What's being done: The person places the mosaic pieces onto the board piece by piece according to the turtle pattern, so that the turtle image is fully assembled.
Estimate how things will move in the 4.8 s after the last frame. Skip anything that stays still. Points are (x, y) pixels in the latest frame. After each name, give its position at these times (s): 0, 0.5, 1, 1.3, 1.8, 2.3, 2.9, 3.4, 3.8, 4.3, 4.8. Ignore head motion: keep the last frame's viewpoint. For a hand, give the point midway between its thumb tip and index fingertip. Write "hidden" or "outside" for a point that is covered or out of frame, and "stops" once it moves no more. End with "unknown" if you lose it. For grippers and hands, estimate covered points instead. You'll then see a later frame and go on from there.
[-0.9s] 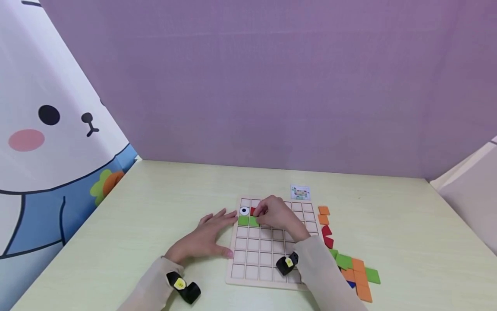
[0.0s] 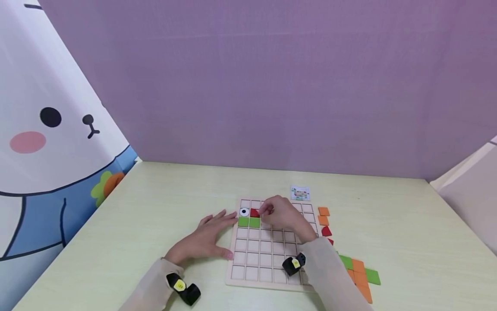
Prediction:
green square tile: (347, 262) (347, 262) (347, 262) (347, 262) (347, 262) (347, 262) (347, 262) (347, 262) (343, 263) (339, 259) (337, 255)
right hand: (259, 218) (273, 219) (295, 217) (307, 218) (322, 225) (329, 229) (334, 237) (336, 255) (336, 266) (338, 263) (335, 255)

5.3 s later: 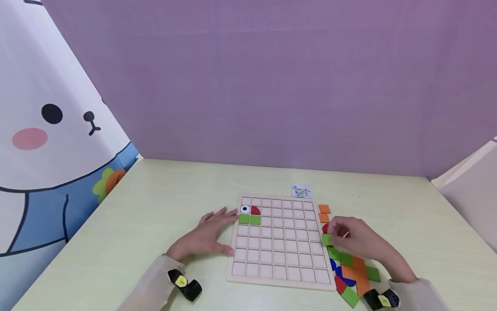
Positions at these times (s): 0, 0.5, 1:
green square tile: (328, 240) (311, 231) hidden
right hand: (327, 239) (309, 228) unknown

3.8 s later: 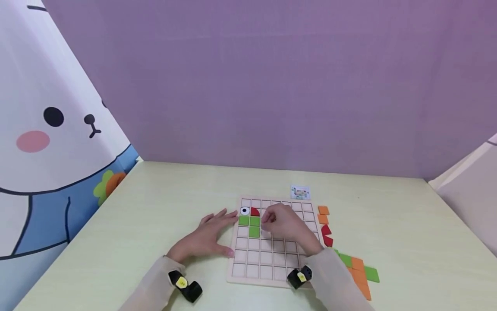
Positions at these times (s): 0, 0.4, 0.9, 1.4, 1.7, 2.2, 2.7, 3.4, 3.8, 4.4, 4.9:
red quarter-circle tile: (328, 242) (328, 242) (328, 242) (328, 242) (328, 242) (329, 231) (330, 231) (313, 223) (298, 223) (273, 226) (262, 233)
right hand: (261, 227) (278, 224) (308, 220) (324, 224) (327, 231) (326, 236) (327, 236) (308, 229) (293, 229) (271, 228) (259, 234)

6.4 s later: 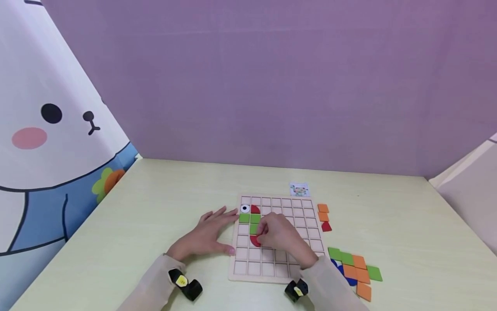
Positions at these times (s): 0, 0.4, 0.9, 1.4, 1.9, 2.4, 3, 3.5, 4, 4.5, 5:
red quarter-circle tile: (326, 226) (326, 226) (326, 226) (326, 226) (326, 226) (326, 227) (327, 230) (328, 231) (328, 231) (327, 230) (314, 224)
right hand: (255, 241) (261, 236) (277, 233) (301, 230) (320, 229) (322, 229) (324, 232) (327, 234) (327, 233) (325, 232) (311, 225)

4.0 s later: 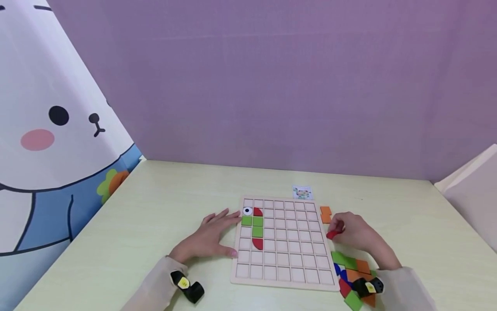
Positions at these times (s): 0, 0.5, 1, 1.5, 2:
red quarter-circle tile: (332, 234) (330, 233) (317, 227) (301, 224) hidden
right hand: (330, 236) (329, 235) (314, 228) (299, 225) unknown

